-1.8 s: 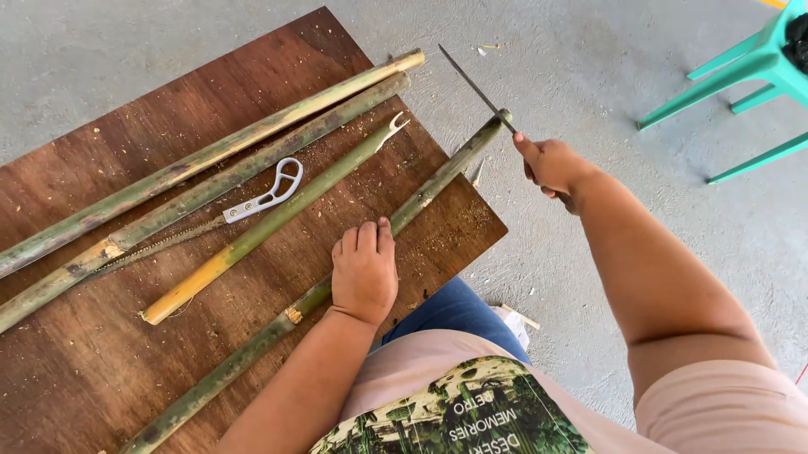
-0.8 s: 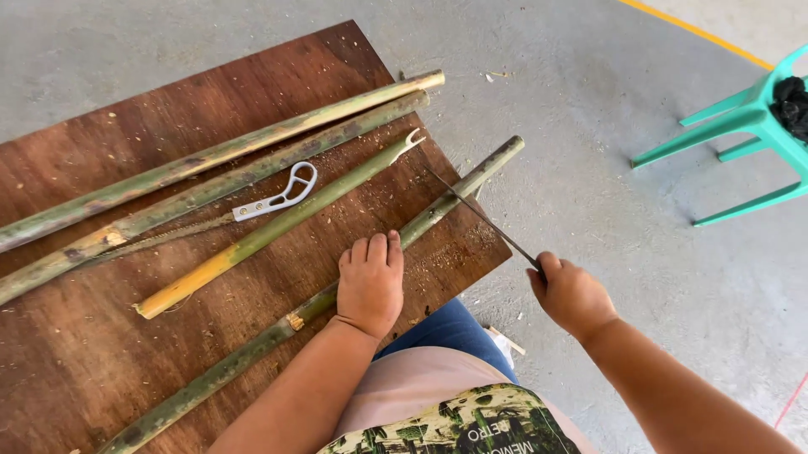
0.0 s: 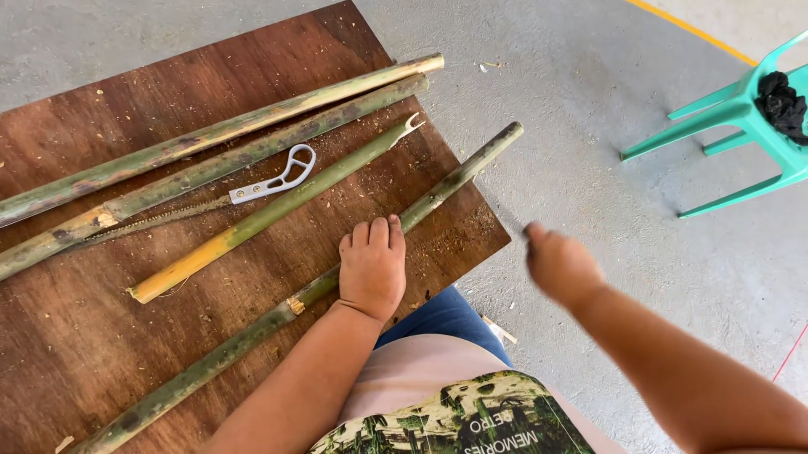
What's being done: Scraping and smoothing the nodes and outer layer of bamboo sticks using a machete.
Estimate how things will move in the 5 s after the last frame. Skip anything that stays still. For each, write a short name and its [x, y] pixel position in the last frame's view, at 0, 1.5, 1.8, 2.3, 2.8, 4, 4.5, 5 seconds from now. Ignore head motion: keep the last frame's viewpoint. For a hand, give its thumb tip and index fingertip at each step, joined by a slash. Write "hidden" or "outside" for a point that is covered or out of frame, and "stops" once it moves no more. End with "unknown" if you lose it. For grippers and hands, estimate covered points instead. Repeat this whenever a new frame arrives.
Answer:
machete with dark blade: [508, 214] [508, 152] [493, 161] [525, 153] [503, 170] [504, 171] [482, 210] [521, 189]
right hand: [536, 243]/[538, 235] [534, 222]/[540, 214] [530, 228]/[531, 219] [540, 225]/[548, 216] [526, 246]/[535, 233] [529, 241]/[534, 235] [529, 265]/[530, 253] [542, 258]/[547, 250]

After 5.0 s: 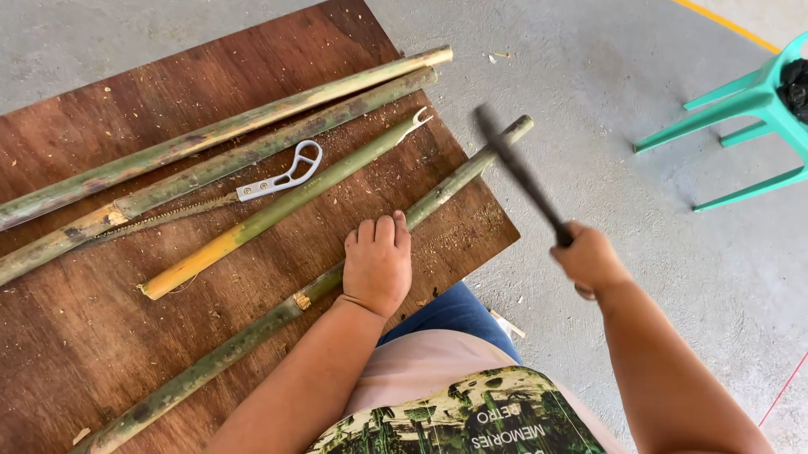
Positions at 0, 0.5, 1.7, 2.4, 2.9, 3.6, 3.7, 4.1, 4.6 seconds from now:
machete with dark blade: [528, 184] [550, 176] [543, 184] [507, 210] [499, 207] [451, 259] [461, 261] [492, 239] [562, 171]
long mottled green bamboo pole: [319, 288] [318, 290] [315, 291] [322, 281] [310, 274] [396, 247] [395, 250] stops
left hand: [399, 243]/[399, 213] [402, 241]/[398, 214] [408, 242]/[398, 215] [446, 226]/[438, 192] [218, 341]/[187, 313] [354, 296]/[325, 287] [357, 297]/[325, 293] [362, 298]/[326, 295] [364, 299]/[329, 297]
right hand: [549, 254]/[553, 246] [558, 245]/[565, 242] [553, 252]/[555, 249] [512, 281]/[516, 260] [504, 282]/[520, 268] [504, 314]/[507, 298] [526, 304]/[525, 296] [544, 275]/[539, 268] [570, 245]/[568, 235]

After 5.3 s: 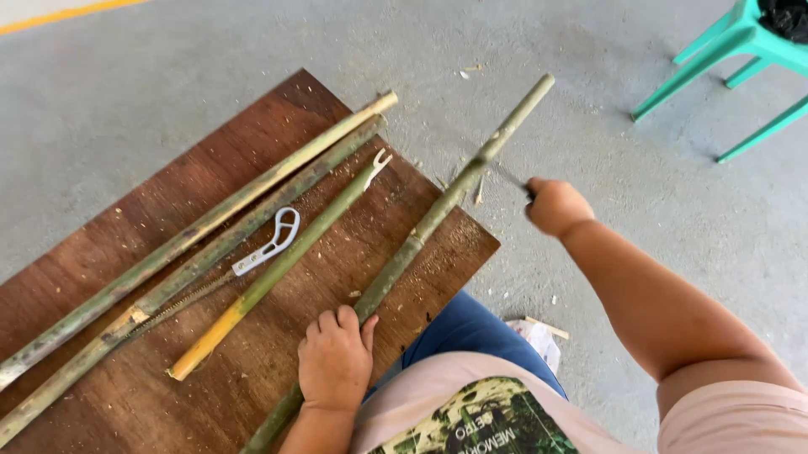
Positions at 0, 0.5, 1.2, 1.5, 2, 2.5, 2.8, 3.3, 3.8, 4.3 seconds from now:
machete with dark blade: [505, 174] [507, 117] [476, 168] [506, 131] [486, 144] [474, 175] [519, 128] [507, 138] [482, 160] [473, 172]
right hand: [530, 205]/[529, 193] [527, 181]/[527, 168] [513, 215]/[517, 203] [510, 202]/[518, 192] [496, 205]/[503, 196] [492, 218]/[500, 213] [505, 200]/[512, 198] [507, 203]/[515, 198] [497, 210]/[504, 207] [494, 211]/[500, 208]

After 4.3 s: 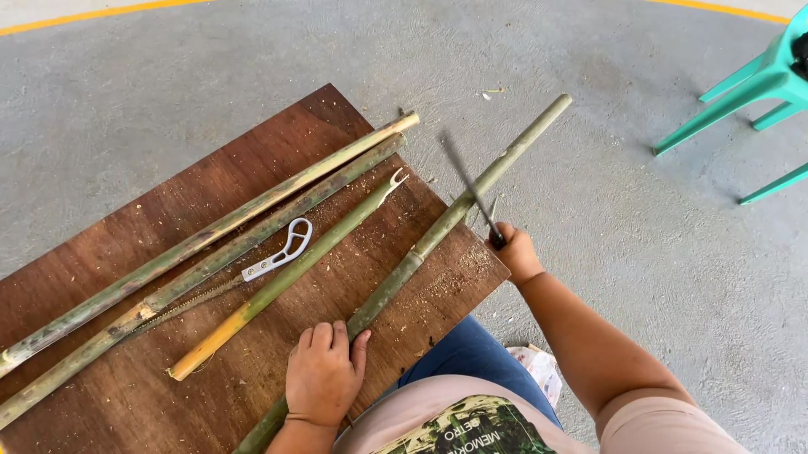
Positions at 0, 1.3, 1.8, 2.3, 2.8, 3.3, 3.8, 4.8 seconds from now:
machete with dark blade: [475, 193] [475, 179] [490, 166] [523, 135] [516, 134] [499, 153] [483, 175] [500, 151]
right hand: [492, 234]/[499, 231] [515, 226]/[521, 214] [538, 215]/[538, 203] [547, 198]/[551, 185] [529, 203]/[538, 190] [525, 214]/[533, 202] [524, 222]/[525, 213] [531, 209]/[533, 195]

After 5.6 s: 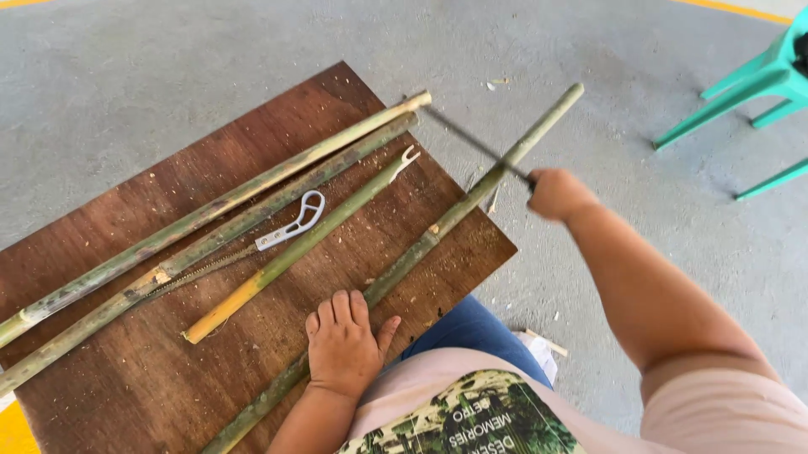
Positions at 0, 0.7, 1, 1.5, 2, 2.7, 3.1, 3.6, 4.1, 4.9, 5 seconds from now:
machete with dark blade: [490, 153] [529, 137] [556, 123] [554, 143] [497, 173] [478, 179] [490, 180] [476, 179] [507, 162] [490, 165] [521, 125]
left hand: [397, 320]/[354, 294] [397, 321]/[353, 295] [398, 321]/[355, 296] [379, 318]/[360, 300] [375, 313]/[349, 308] [383, 310]/[350, 312] [383, 311]/[350, 312] [386, 316]/[354, 312] stops
right hand: [538, 196]/[535, 186] [555, 199]/[558, 189] [573, 184]/[574, 173] [538, 194]/[542, 189] [512, 221]/[519, 216] [519, 210]/[515, 204] [513, 207]/[508, 199] [513, 216]/[511, 212] [523, 196]/[524, 194] [517, 198]/[518, 195] [534, 181]/[535, 176]

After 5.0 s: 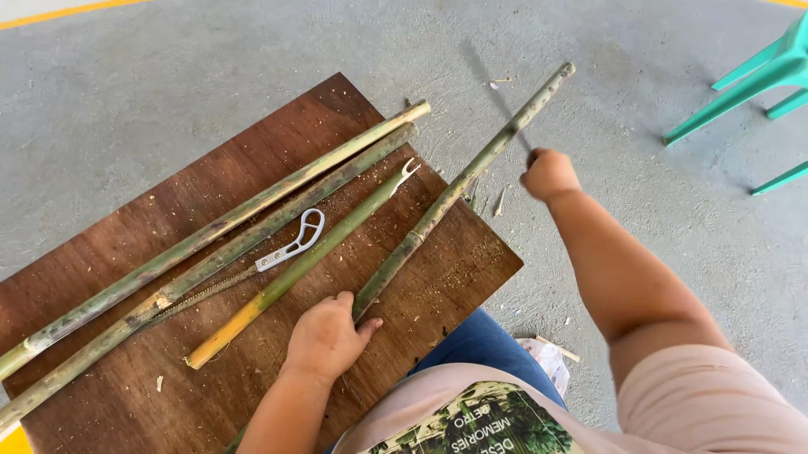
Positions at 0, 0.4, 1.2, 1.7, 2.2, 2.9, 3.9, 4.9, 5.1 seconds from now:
machete with dark blade: [511, 120] [506, 127] [484, 141] [503, 127] [521, 110] [492, 145] [469, 152] [518, 126] [493, 147]
left hand: [380, 322]/[349, 314] [379, 319]/[350, 311] [379, 316]/[351, 306] [379, 314]/[350, 305] [375, 300]/[348, 304] [375, 298]/[348, 302] [365, 317]/[348, 309] [354, 326]/[347, 315] [353, 326]/[346, 317]
right hand: [526, 176]/[528, 171] [525, 173]/[525, 163] [525, 181]/[525, 173] [534, 180]/[537, 169] [541, 171]/[546, 160] [519, 183]/[523, 173] [510, 196]/[510, 188] [523, 178]/[524, 169] [516, 186]/[519, 176]

